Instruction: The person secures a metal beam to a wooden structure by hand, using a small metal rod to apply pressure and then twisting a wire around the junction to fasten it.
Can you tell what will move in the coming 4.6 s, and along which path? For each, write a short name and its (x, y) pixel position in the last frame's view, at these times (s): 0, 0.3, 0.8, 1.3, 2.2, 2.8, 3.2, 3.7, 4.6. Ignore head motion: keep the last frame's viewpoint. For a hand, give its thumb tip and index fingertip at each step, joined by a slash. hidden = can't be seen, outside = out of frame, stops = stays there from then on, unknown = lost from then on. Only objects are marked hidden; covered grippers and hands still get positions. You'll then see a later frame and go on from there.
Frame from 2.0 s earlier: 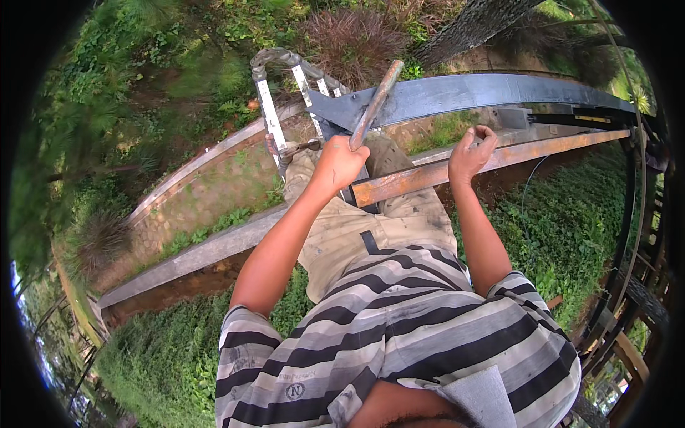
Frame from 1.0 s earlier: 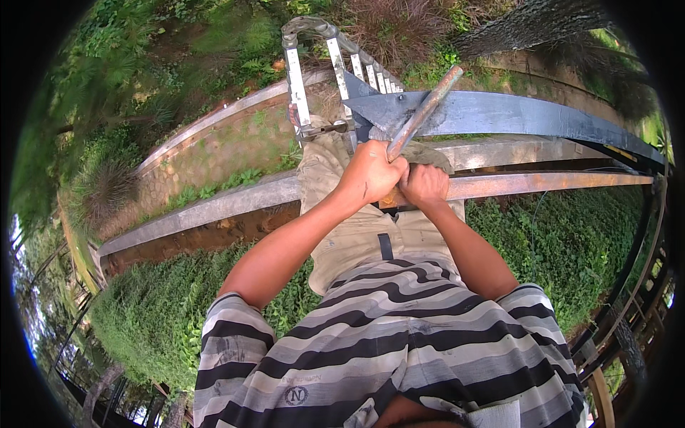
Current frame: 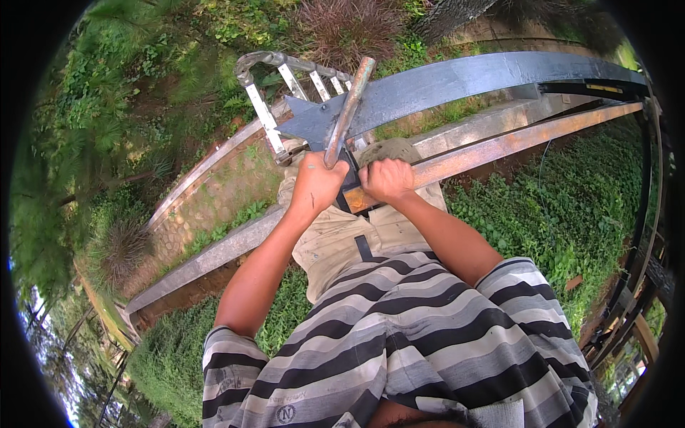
rusty metal rod: (349, 112) (343, 113) (349, 110) (345, 111) (335, 108) (327, 106) (329, 110) (338, 106) (347, 109)
left hand: (342, 164)/(335, 175) (339, 164)/(333, 177) (342, 162)/(333, 174) (339, 164)/(331, 176) (333, 156)/(325, 170) (326, 157)/(320, 172) (327, 161)/(322, 173) (331, 155)/(325, 170) (339, 162)/(330, 173)
right hand: (366, 168)/(379, 178) (365, 168)/(377, 178) (366, 168)/(379, 175) (366, 169)/(377, 176) (362, 166)/(370, 168) (358, 169)/(366, 174) (361, 169)/(369, 175) (386, 149)/(397, 147) (402, 146)/(414, 152)

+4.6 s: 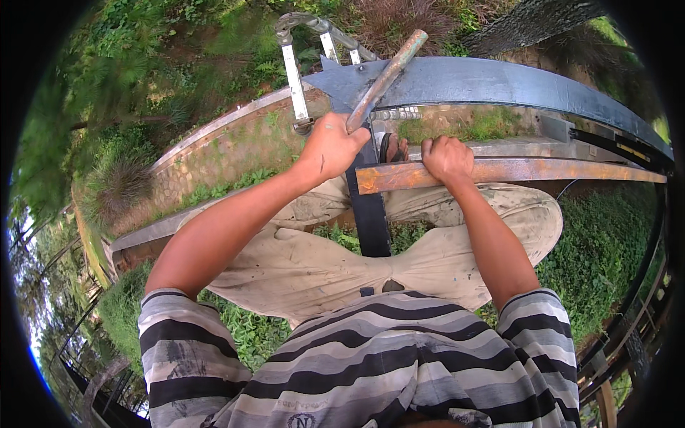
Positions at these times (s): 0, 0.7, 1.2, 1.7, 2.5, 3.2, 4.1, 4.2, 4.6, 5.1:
rusty metal rod: (384, 81) (380, 109) (378, 89) (377, 76) (364, 85) (361, 98) (366, 80) (365, 80) (369, 90) (367, 95)
left hand: (362, 134)/(349, 144) (361, 150)/(350, 160) (359, 138)/(345, 148) (358, 125)/(343, 135) (356, 138)/(342, 141) (350, 148)/(339, 157) (351, 132)/(343, 139) (350, 132)/(341, 139) (357, 144)/(344, 150) (357, 151)/(338, 153)
right hand: (429, 140)/(440, 150) (426, 153)/(436, 168) (425, 144)/(435, 153) (424, 141)/(432, 141) (417, 148)/(422, 151) (420, 148)/(428, 156) (418, 145)/(426, 145) (416, 147)/(422, 145) (411, 161)/(415, 159) (427, 139)/(427, 137)

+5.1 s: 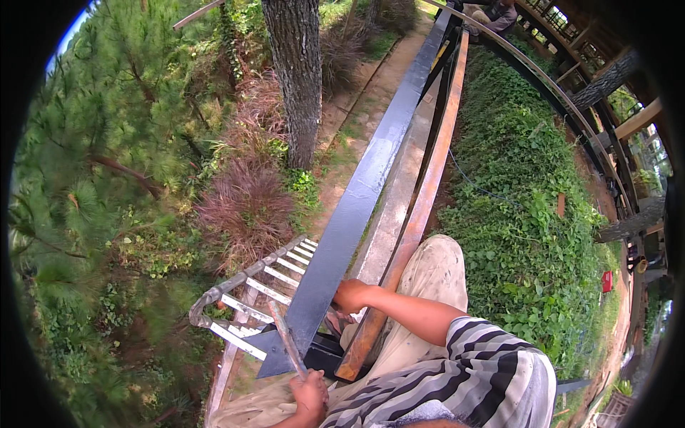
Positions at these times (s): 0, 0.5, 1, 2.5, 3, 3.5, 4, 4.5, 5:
rusty metal rod: (288, 340) (284, 340) (280, 338) (278, 339) (285, 338) (284, 339) (283, 335) (272, 328) (273, 327)
left hand: (320, 371)/(314, 384) (317, 371)/(311, 384) (312, 371)/(307, 384) (313, 370)/(307, 382) (319, 371)/(312, 384) (317, 370)/(310, 383) (317, 369)/(310, 381) (299, 356)/(300, 371) (295, 347)/(309, 368)
right hand: (344, 307)/(343, 304) (351, 297)/(348, 294) (369, 241)/(365, 230) (358, 293)/(356, 290) (354, 286)/(351, 286) (354, 283)/(354, 280) (351, 282)/(347, 280) (342, 281)/(340, 279) (343, 277)/(342, 275)

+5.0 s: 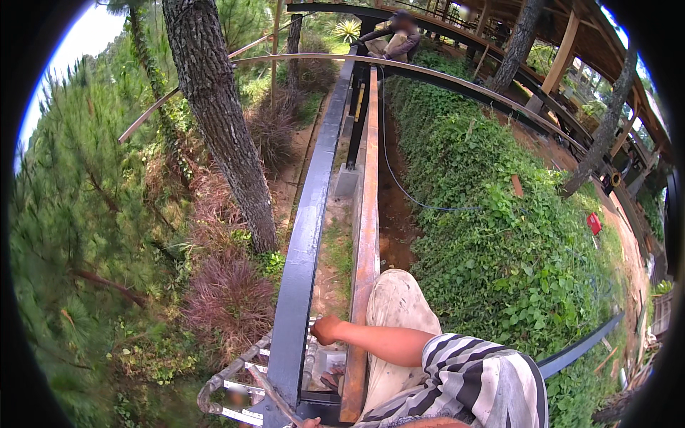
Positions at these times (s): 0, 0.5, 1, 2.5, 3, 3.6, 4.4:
rusty metal rod: (273, 395) (277, 397) (279, 398) (293, 386) (286, 398) (270, 400) (267, 400)
left hand: (299, 408)/(318, 422) (309, 412)/(318, 425) (318, 419)/outside (328, 414)/(329, 424) (324, 419)/outside (306, 419)/outside (297, 422)/outside
right hand: (321, 336)/(321, 335) (318, 321)/(318, 317) (319, 323)/(321, 319) (330, 315)/(328, 306) (325, 321)/(326, 316) (320, 322)/(320, 319) (465, 220)/(461, 236)

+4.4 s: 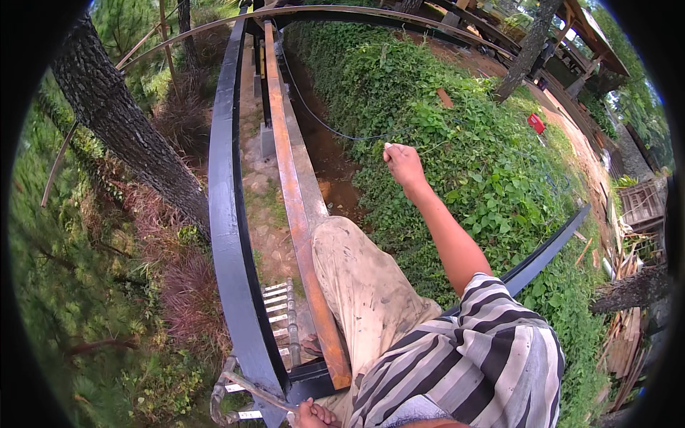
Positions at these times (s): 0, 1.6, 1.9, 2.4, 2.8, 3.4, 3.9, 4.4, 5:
rusty metal rod: (262, 394) (268, 392) (268, 390) (275, 390) (278, 389) (279, 387) (279, 387) stops
left hand: (299, 404)/(314, 409) (306, 396)/(317, 404) (313, 397)/(319, 410) (319, 396)/(322, 409) (320, 394)/(322, 406) (321, 395)/(322, 409) (322, 396)/(322, 410) (320, 395)/(320, 410) (318, 390)/(319, 403)
right hand: (389, 144)/(389, 162) (318, 231)/(321, 222) (228, 326)/(219, 313) (223, 324)/(236, 313) (224, 321)/(238, 309) (226, 319)/(238, 306) stops

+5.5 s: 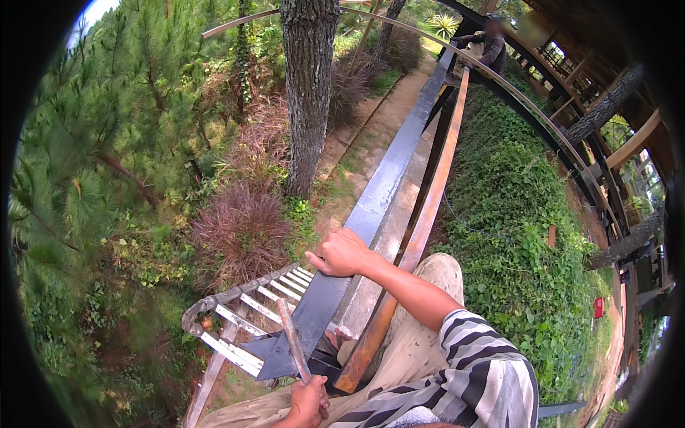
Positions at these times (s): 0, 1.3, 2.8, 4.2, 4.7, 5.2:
rusty metal rod: (294, 342) (291, 342) (286, 340) (260, 334) stops
left hand: (325, 378)/(315, 389) (322, 378)/(312, 390) (315, 375)/(309, 384) (283, 365)/(278, 373) (285, 368)/(281, 375) (286, 368)/(285, 375)
right hand: (310, 256)/(333, 259) (310, 256)/(331, 259) (308, 257)/(327, 258) (302, 255)/(311, 254) stops

